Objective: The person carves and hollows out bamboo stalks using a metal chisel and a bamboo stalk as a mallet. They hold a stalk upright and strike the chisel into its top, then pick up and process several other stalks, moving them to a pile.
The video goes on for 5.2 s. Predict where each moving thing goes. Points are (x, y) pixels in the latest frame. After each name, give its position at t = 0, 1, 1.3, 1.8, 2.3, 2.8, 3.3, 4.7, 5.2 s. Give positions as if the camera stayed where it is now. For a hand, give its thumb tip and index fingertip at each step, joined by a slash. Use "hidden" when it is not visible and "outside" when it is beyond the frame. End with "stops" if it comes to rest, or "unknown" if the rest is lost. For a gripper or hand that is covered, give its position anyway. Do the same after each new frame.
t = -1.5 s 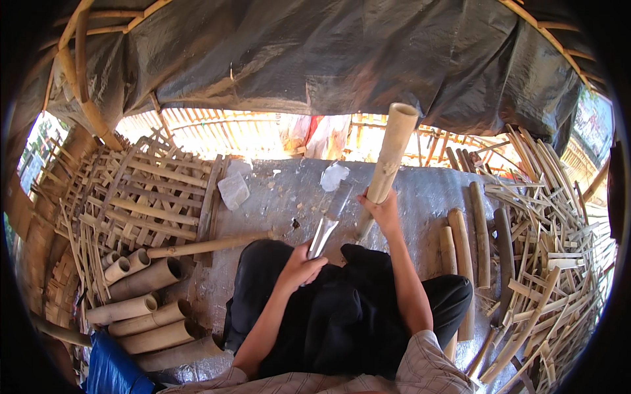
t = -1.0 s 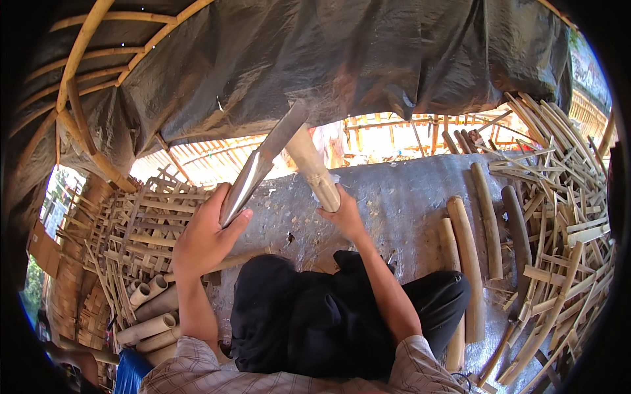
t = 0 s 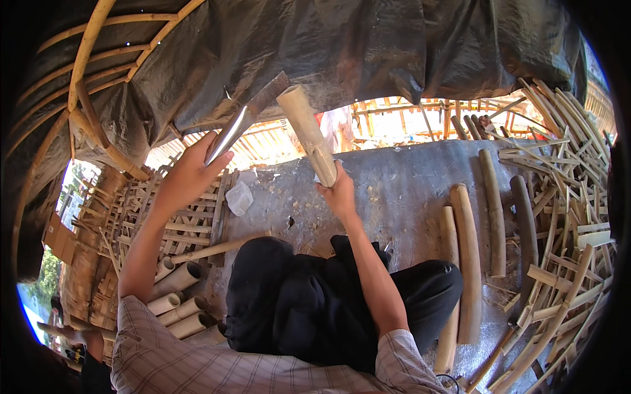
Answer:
metal chisel knife with steel handle: (245, 118) (243, 149) (240, 151) (247, 154) (265, 172) (254, 188) (245, 180) (265, 169) (268, 176)
hollow open-ended bamboo stalk: (313, 141) (308, 148) (310, 145) (316, 147) (327, 154) (258, 160) (254, 163) (266, 148) (271, 164)
thick bamboo stalk mallet: (451, 286) (451, 286) (451, 286) (451, 286) (451, 286) (451, 286) (451, 286) (495, 194) (308, 141)
left hand: (230, 154)/(226, 148) (235, 181)/(244, 181) (235, 192)/(239, 196) (251, 191)/(250, 201) (268, 212)/(286, 194) (255, 221)/(272, 211) (242, 216)/(256, 211) (264, 200)/(277, 206) (274, 197)/(280, 206)
right hand: (319, 185)/(329, 169) (318, 189)/(328, 171) (317, 189)/(329, 171) (323, 190)/(332, 173) (325, 192)/(336, 177) (344, 208)/(349, 180) (469, 318)/(480, 307) (508, 322)/(527, 295) (476, 264)/(480, 210)

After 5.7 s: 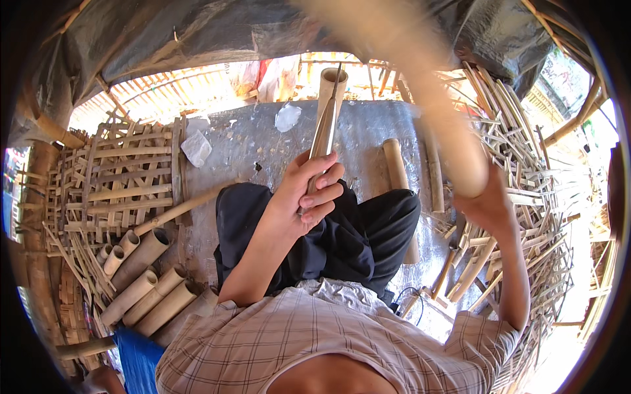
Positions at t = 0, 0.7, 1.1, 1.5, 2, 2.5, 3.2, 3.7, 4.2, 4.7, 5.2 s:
metal chisel knife with steel handle: (325, 130) (321, 134) (311, 130) (320, 132) (321, 141) (316, 153) (315, 144) (339, 103) (343, 123) (318, 100) (306, 110)
hollow open-ended bamboo stalk: (329, 113) (325, 119) (319, 108) (324, 114) (329, 123) (331, 132) (352, 122) (370, 100) (389, 117) (367, 105) (358, 109)
thick bamboo stalk mallet: (429, 84) (362, 111) (544, 83) (366, 107) (360, 117) (387, 152) (446, 205) (437, 182) (424, 171) (426, 177) (429, 178)
left hand: (333, 153)/(330, 164) (327, 154)/(321, 166) (319, 147)/(314, 157) (328, 154)/(321, 162) (329, 160)/(321, 166) (320, 173)/(317, 176) (321, 174)/(315, 167) (343, 122)/(338, 119) (331, 138)/(321, 128) (293, 108)/(287, 104) (280, 117)/(274, 112)
right hand: (458, 189)/(463, 161) (448, 194)/(448, 162) (476, 170)/(481, 134) (450, 194)/(452, 158) (431, 195)/(432, 165) (406, 246)/(411, 225) (405, 275)/(411, 262) (399, 272)/(407, 259) (400, 247)/(406, 239) stops

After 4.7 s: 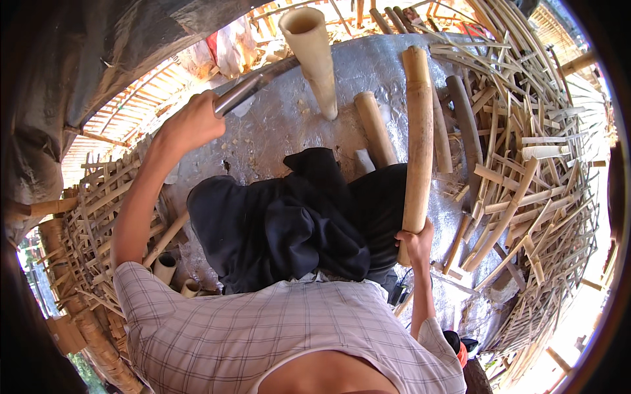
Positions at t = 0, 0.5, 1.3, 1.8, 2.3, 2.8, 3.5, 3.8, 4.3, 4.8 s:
metal chisel knife with steel handle: (246, 87) (239, 104) (221, 119) (198, 108) (234, 111) (226, 112) (233, 113) (240, 124) (235, 120) (229, 102)
hollow open-ended bamboo stalk: (317, 67) (307, 76) (269, 73) (230, 65) (269, 61) (260, 65) (255, 66) (251, 70) (233, 80) (222, 69)
thick bamboo stalk mallet: (419, 153) (423, 154) (427, 152) (428, 153) (428, 153) (426, 153) (427, 155) (427, 154) (423, 112) outside
left hand: (216, 115)/(212, 108) (207, 130)/(204, 122) (226, 153)/(222, 150) (209, 142)/(203, 138) (240, 141)/(231, 139) (232, 141)/(226, 146) (241, 145)/(241, 147) (247, 155)/(255, 146) (244, 153)/(253, 145) (243, 124)/(247, 125)
right hand: (402, 233)/(407, 221) (402, 231)/(407, 221) (404, 231)/(411, 223) (404, 232)/(410, 223) (404, 232)/(410, 223) (403, 231)/(410, 222) (404, 230)/(410, 222) (405, 229)/(412, 221) (408, 223)/(415, 200) (412, 153)/(419, 128)

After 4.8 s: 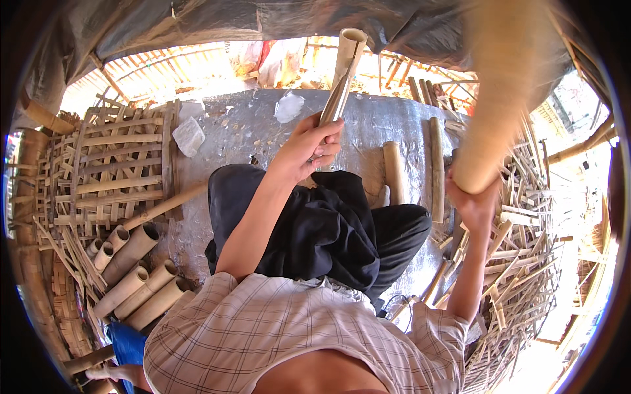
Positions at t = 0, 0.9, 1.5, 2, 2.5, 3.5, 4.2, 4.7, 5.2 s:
metal chisel knife with steel handle: (335, 101) (343, 104) (335, 98) (321, 102) (327, 115) (337, 116) (297, 109) (306, 109) (328, 99)
hollow open-ended bamboo stalk: (344, 76) (355, 82) (347, 82) (337, 79) (341, 88) (347, 87) (305, 68) (324, 81) (370, 89)
thick bamboo stalk mallet: (503, 89) (383, 97) (389, 68) (459, 70) (368, 105) (384, 103) (344, 131) (400, 106) (361, 149)
left hand: (341, 123)/(338, 126) (348, 125)/(339, 128) (343, 122)/(337, 124) (332, 124)/(323, 128) (339, 136)/(330, 136) (348, 141)/(340, 138) (315, 127)/(308, 130) (315, 135)/(309, 134) (309, 122)/(305, 111)
right hand: (451, 181)/(457, 168) (438, 181)/(442, 160) (438, 169)/(442, 145) (483, 167)/(492, 143) (421, 185)/(423, 161) (442, 185)/(446, 164) (411, 205)/(412, 188) (388, 182)/(389, 172) (349, 188)/(359, 186)

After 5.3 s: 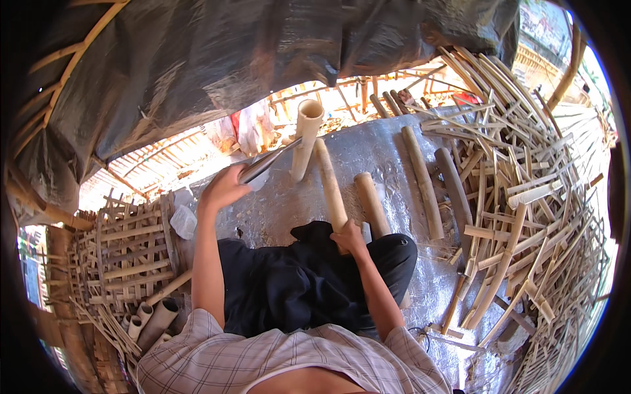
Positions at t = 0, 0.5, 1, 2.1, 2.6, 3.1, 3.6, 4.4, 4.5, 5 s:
metal chisel knife with steel handle: (264, 163) (257, 167) (248, 157) (249, 154) (242, 172) (244, 165) (240, 169) (233, 147) (225, 153) (230, 148)
hollow open-ended bamboo stalk: (306, 140) (298, 142) (295, 136) (288, 144) (284, 159) (289, 160) (287, 165) (287, 151) (282, 153) (284, 145)
left hand: (249, 190)/(246, 177) (241, 193)/(238, 187) (233, 173)/(230, 155) (222, 172)/(229, 159) (213, 187)/(213, 182) (211, 178)/(212, 172) (206, 180)/(209, 175) (187, 152)/(195, 144) (192, 154)/(203, 147) (209, 139)/(220, 158)
right hand: (331, 235)/(346, 226) (330, 241)/(344, 229) (331, 237)/(345, 224) (271, 151)/(282, 126) (273, 166)/(277, 155) (275, 165)/(285, 147) (275, 168)/(285, 151) (280, 163)/(282, 158) (275, 167)/(276, 159) (279, 161)/(279, 149)

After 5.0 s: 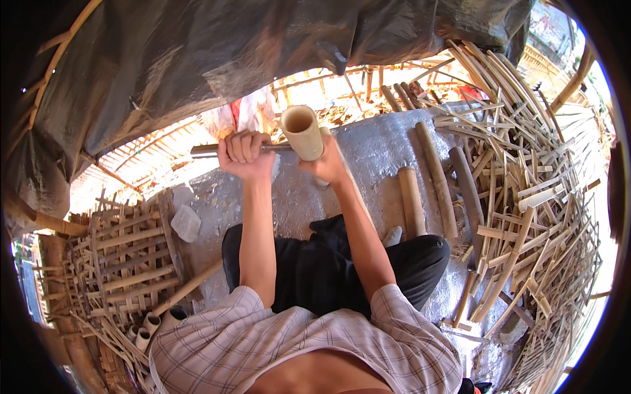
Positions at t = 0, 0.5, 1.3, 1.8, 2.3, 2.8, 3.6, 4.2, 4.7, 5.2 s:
metal chisel knife with steel handle: (246, 149) (263, 159) (249, 221) (247, 229) (246, 219) (272, 197) (336, 189) (231, 211) (237, 273) (219, 221)
hollow open-ended bamboo stalk: (310, 145) (326, 160) (312, 222) (310, 234) (306, 229) (328, 222) (397, 194) (289, 219) (285, 251) (280, 208)
thick bamboo stalk mallet: (359, 197) (359, 197) (359, 197) (359, 197) (359, 197) (359, 197) (359, 197) (359, 197) (359, 197) (343, 178)
left hand: (222, 138)/(234, 160) (242, 144)/(248, 169) (234, 210)/(241, 230) (234, 218)/(240, 238) (228, 205)/(233, 228) (258, 176)/(258, 204) (359, 193)/(351, 198) (215, 202)/(221, 216) (221, 263)/(227, 275) (214, 205)/(218, 221)
right hand: (301, 162)/(301, 148) (313, 176)/(313, 158) (301, 231)/(305, 213) (299, 241)/(302, 221) (299, 238)/(300, 215) (314, 225)/(321, 204) (373, 190)/(373, 186) (284, 224)/(289, 204) (313, 230)/(306, 217) (345, 208)/(354, 197)

